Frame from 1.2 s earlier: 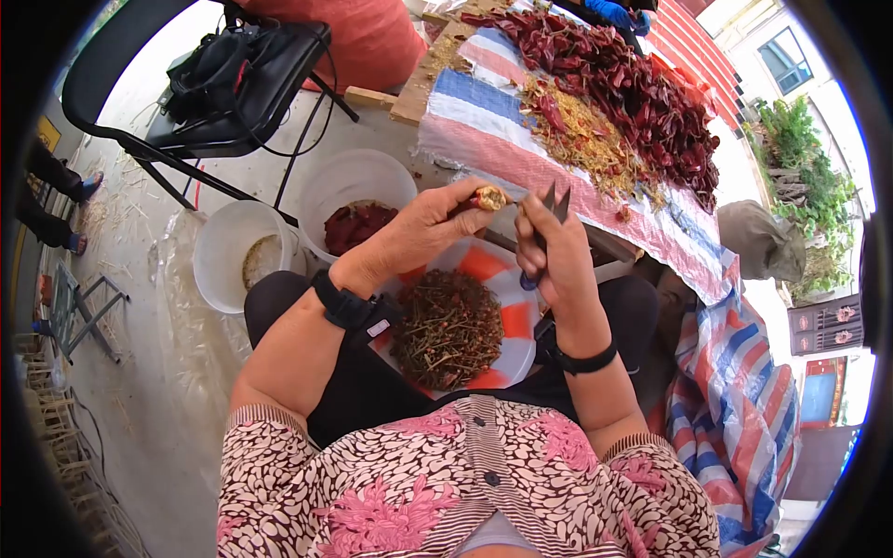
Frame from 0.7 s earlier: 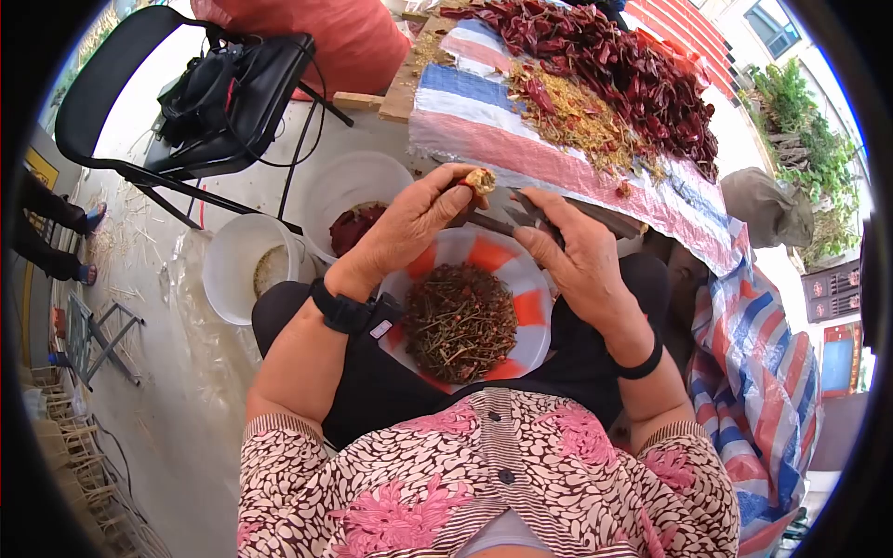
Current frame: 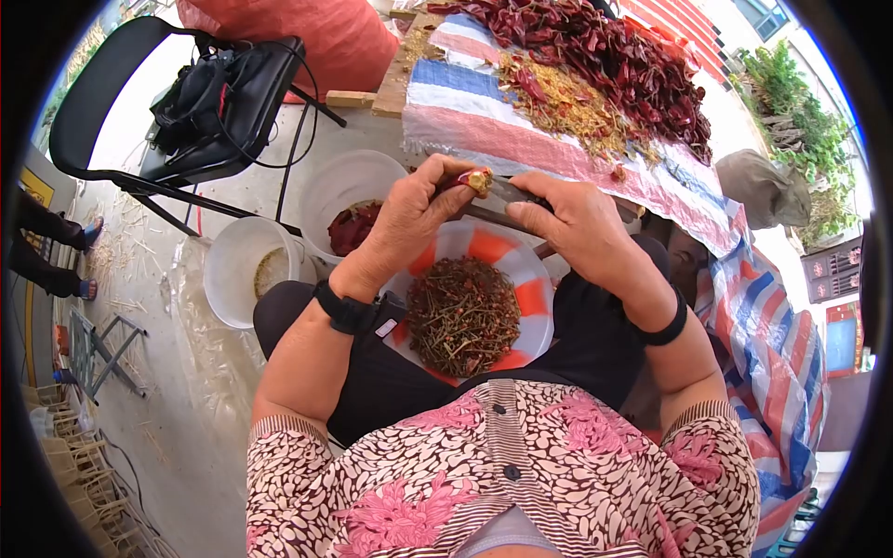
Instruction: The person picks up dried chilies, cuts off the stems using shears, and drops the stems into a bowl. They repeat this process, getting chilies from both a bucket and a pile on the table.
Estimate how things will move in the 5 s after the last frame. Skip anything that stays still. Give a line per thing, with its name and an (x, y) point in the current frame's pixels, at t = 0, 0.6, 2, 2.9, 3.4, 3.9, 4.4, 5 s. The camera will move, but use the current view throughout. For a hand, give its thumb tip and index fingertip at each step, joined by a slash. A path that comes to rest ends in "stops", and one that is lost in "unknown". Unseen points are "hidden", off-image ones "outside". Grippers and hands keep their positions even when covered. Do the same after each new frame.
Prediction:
small metal shears: (522, 194) (498, 199) (505, 210) (497, 283) (534, 253) (534, 213) (533, 170) (496, 197)
dried red chili with exposed yellow core: (473, 181) (470, 184) (480, 206) (439, 217) hidden hidden hidden hidden
long dried red chili: hidden hidden hidden hidden (531, 82) (531, 79) (495, 129) (459, 178)
left hand: (470, 189)/(476, 173) (470, 194)/(477, 201) (470, 207)/(483, 210) (436, 222)/(438, 223) (400, 261)/(402, 240) (443, 219)/(460, 181) (468, 145)/(466, 129) (473, 188)/(476, 176)
right hand: (517, 211)/(517, 200) (498, 206)/(496, 212) (504, 222)/(499, 217) (504, 285)/(493, 286) (515, 265)/(524, 244) (540, 95)/(554, 87) (507, 162)/(516, 161) (472, 186)/(474, 173)

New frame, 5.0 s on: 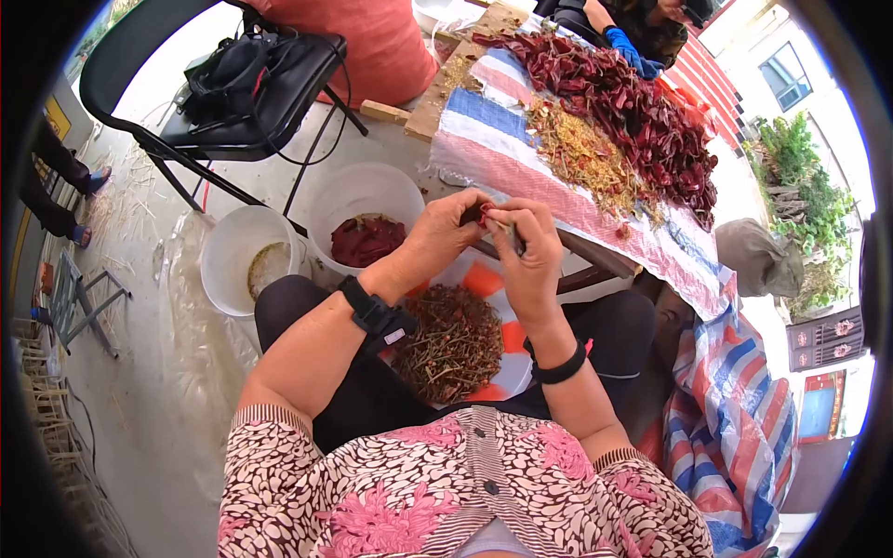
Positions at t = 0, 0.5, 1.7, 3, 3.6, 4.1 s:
small metal shears: (513, 239) (538, 242) (493, 255) (471, 327) (476, 326) (483, 332)
long dried red chili: (486, 216) (489, 246) hidden hidden hidden hidden
white plastic bucket of red chilies: (366, 216) (366, 216) (366, 216) (366, 216) (367, 215) (377, 200)
left hand: (491, 225)/(496, 214) (493, 258)/(494, 257) (477, 249)/(482, 261) (371, 199)/(347, 178) (344, 237)/(343, 239) (358, 230)/(355, 227)
right hand: (493, 225)/(498, 213) (513, 231)/(505, 236) (488, 248)/(488, 240) (470, 335)/(476, 327) (478, 337)/(480, 326) (492, 337)/(490, 333)

